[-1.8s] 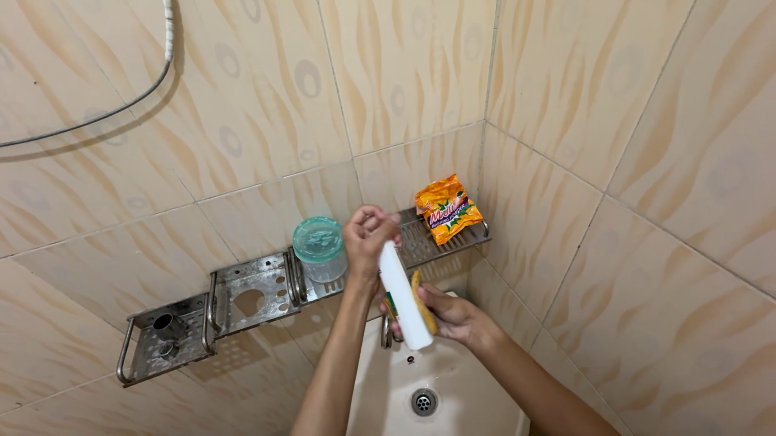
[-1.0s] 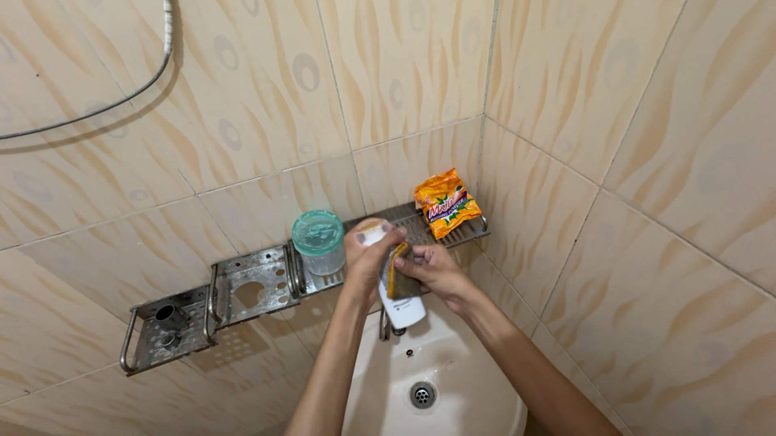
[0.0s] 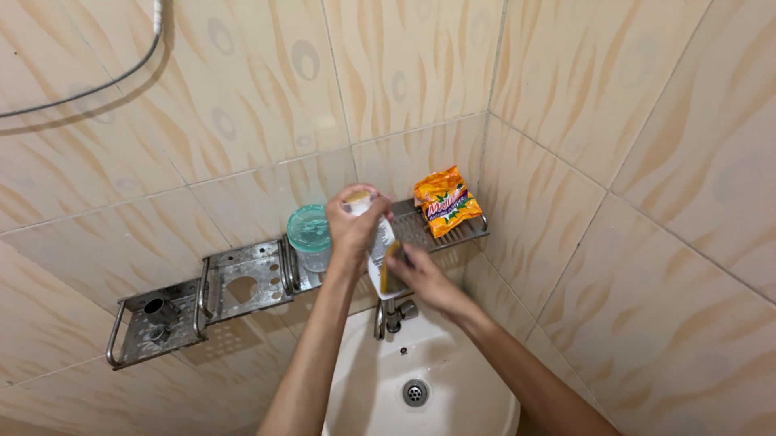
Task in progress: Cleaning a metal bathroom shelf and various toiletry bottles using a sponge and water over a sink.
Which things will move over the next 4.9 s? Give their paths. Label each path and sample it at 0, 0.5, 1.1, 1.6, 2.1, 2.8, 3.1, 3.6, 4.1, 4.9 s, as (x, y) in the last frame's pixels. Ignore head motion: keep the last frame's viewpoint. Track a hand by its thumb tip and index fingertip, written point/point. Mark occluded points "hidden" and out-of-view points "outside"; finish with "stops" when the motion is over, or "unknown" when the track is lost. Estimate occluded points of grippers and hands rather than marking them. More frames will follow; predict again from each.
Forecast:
white shampoo bottle: (377, 246) (381, 251) (412, 283) (382, 263) (409, 246) (420, 250) (405, 259) (410, 219) (392, 234) (388, 232)
yellow and green sponge: (392, 269) (399, 286) (403, 234) (425, 206) (413, 203) (421, 193) (407, 199) (433, 155) (435, 180) (417, 225)
left hand: (391, 200)/(383, 194) (390, 203)/(379, 198) (376, 219)/(404, 223) (354, 202)/(388, 226) (400, 192)/(386, 190) (409, 176)/(404, 169) (367, 176)/(379, 169) (414, 192)/(394, 180) (383, 203)/(389, 204) (406, 225)/(399, 218)
right hand: (390, 257)/(380, 248) (395, 273)/(388, 264) (390, 232)/(392, 214) (412, 206)/(407, 187) (413, 208)/(395, 200) (404, 197)/(406, 172) (388, 210)/(404, 186) (412, 146)/(420, 141) (440, 171)/(437, 156) (408, 207)/(410, 204)

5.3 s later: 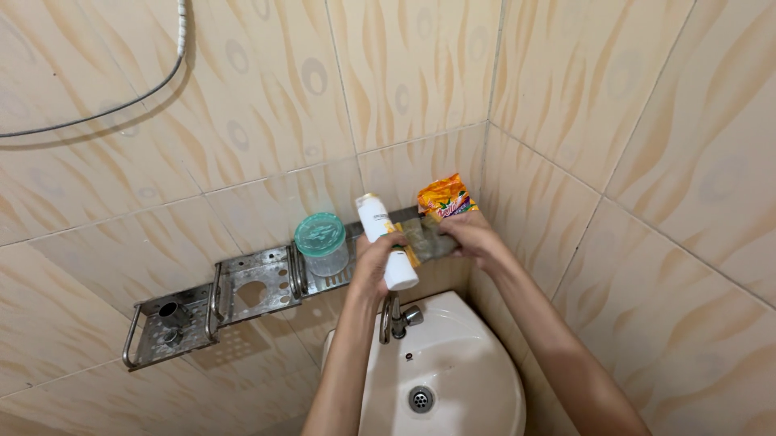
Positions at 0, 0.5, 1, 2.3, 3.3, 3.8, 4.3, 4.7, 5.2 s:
white shampoo bottle: (386, 241) (389, 246) (381, 232) (400, 271) (383, 245) (378, 260) (371, 248) (379, 246) (384, 219)
yellow and green sponge: (429, 240) (392, 236) (392, 218) (382, 220) (381, 251) (389, 231) (368, 261) (379, 240) (414, 209)
left hand: (404, 239)/(393, 228) (363, 226)/(396, 219) (369, 205)/(400, 203) (371, 216)/(410, 203) (356, 216)/(396, 221) (350, 219)/(394, 231) (333, 215)/(389, 227) (351, 217)/(396, 227) (398, 210)/(393, 197)
right hand: (438, 226)/(434, 234) (404, 271)/(391, 232) (384, 264)/(380, 219) (391, 264)/(375, 232) (391, 299)/(367, 250) (390, 266)/(372, 224) (381, 306)/(350, 275) (381, 282)/(363, 261) (428, 198)/(410, 207)

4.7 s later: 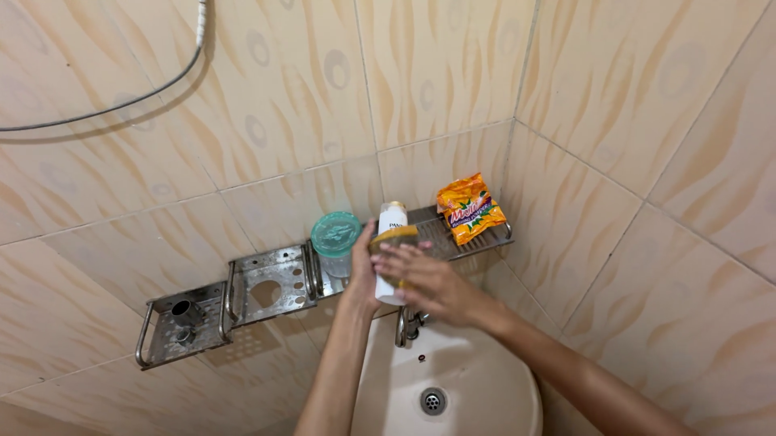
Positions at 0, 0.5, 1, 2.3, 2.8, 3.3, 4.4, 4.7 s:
white shampoo bottle: (392, 251) (396, 224) (394, 215) (408, 199) stops
yellow and green sponge: (395, 248) (430, 214) (420, 234) (294, 326) (255, 345) (249, 337) (180, 320) (208, 317)
dark metal pipe fitting: (186, 315) (186, 315) (186, 315) (186, 315) (186, 315) (183, 301) (177, 303) (175, 303)
left hand: (364, 222)/(411, 233) (414, 216)/(409, 202) (402, 225)/(383, 194) (220, 307)/(204, 292) (186, 312)/(169, 293) (200, 311)/(187, 300) (188, 301)/(209, 303) (179, 292)/(173, 296)
right hand: (397, 293)/(378, 270) (445, 204)/(425, 213) (429, 227)/(431, 247) (292, 314)/(304, 307) (254, 337)/(264, 331) (246, 324)/(257, 317) (199, 340)/(169, 313) (229, 334)/(208, 318)

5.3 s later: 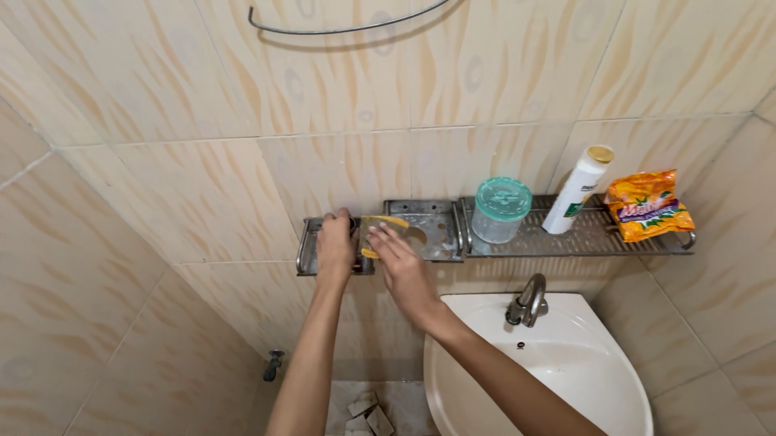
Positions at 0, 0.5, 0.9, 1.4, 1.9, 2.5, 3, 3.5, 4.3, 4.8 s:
yellow and green sponge: (381, 235) (383, 234) (420, 242) (446, 251) (399, 240) (435, 230) (434, 237) (468, 325) (519, 345) (517, 340)
dark metal pipe fitting: (352, 226) (338, 242) (340, 245) stops
left hand: (358, 231)/(346, 220) (353, 251)/(331, 227) (393, 235)/(375, 217) (438, 245)/(424, 218) (390, 245)/(379, 236) (429, 218)/(419, 215) (435, 225)/(425, 223) (465, 311)/(461, 304) (518, 336)/(516, 333) (515, 330)/(513, 326)
right hand: (384, 257)/(371, 236) (383, 259)/(369, 239) (427, 240)/(420, 240) (469, 250)/(471, 242) (423, 239)/(428, 222) (447, 249)/(441, 226) (451, 246)/(447, 233) (499, 348)/(496, 340) (549, 305)/(544, 308) (547, 320)/(539, 307)

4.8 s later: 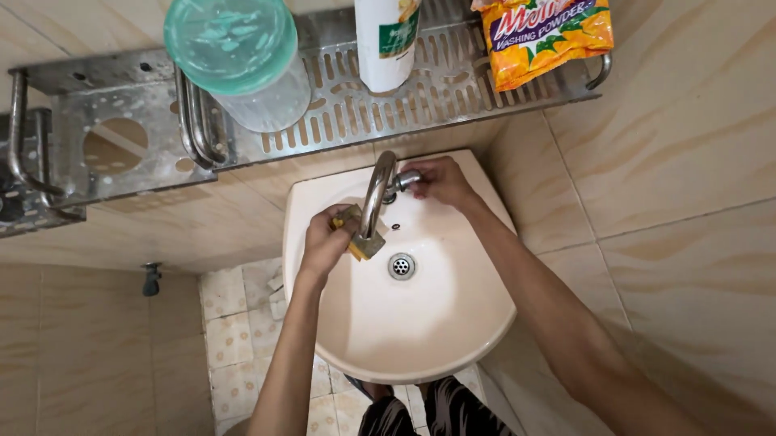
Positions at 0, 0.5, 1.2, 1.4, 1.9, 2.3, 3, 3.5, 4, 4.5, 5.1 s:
yellow and green sponge: (359, 231) (357, 231) (366, 246) (369, 249) (371, 249) (358, 257) (357, 251) (356, 246) (383, 234) (340, 237) (338, 241)
chrome tap knob: (410, 179) (409, 167) (408, 179) (405, 177) (402, 190) (388, 207) stops
left hand: (355, 221)/(356, 212) (351, 218)/(353, 209) (361, 234)/(363, 224) (366, 237)/(368, 229) (363, 240)/(367, 229) (365, 255)/(357, 239) (339, 228)/(356, 223) (360, 253)/(355, 240) (384, 227)/(369, 221) (343, 231)/(330, 226) (333, 244)/(312, 224)
right hand: (411, 187)/(402, 171) (414, 146)/(410, 158) (417, 185)/(411, 167) (411, 182)/(407, 163) (411, 161)/(412, 159) (358, 238)/(348, 238) (353, 245)/(343, 229) (367, 230)/(338, 240) (387, 216)/(351, 229) (351, 234)/(342, 228) (343, 226)/(329, 231)

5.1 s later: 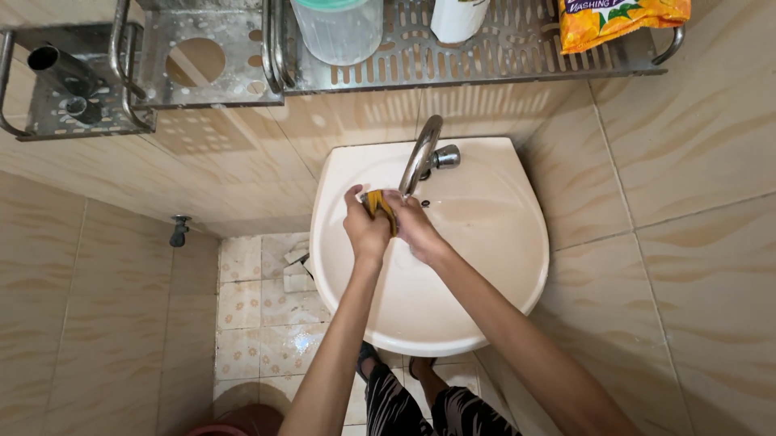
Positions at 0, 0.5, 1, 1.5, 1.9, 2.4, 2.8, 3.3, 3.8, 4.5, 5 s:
yellow and green sponge: (380, 208) (395, 220) (414, 206) (413, 193) (399, 218) (417, 212) (402, 201) (401, 218) (414, 212) (408, 199) (409, 205)
left hand: (374, 209)/(357, 189) (380, 207)/(386, 210) (428, 211)/(426, 195) (403, 194)/(398, 186) (391, 218)/(388, 212) (431, 207)/(424, 205) (393, 193)/(400, 197) (396, 208)/(386, 202) (403, 199)/(403, 202) (403, 209)/(404, 193) (394, 192)/(389, 178)
right hand: (387, 194)/(372, 198) (413, 209)/(406, 210) (424, 196)/(406, 192) (410, 191)/(394, 194) (396, 216)/(396, 213) (419, 205)/(403, 205) (400, 208)/(388, 205) (410, 214)/(404, 208) (426, 190)/(413, 204) (417, 215)/(409, 215) (414, 200)/(404, 199)

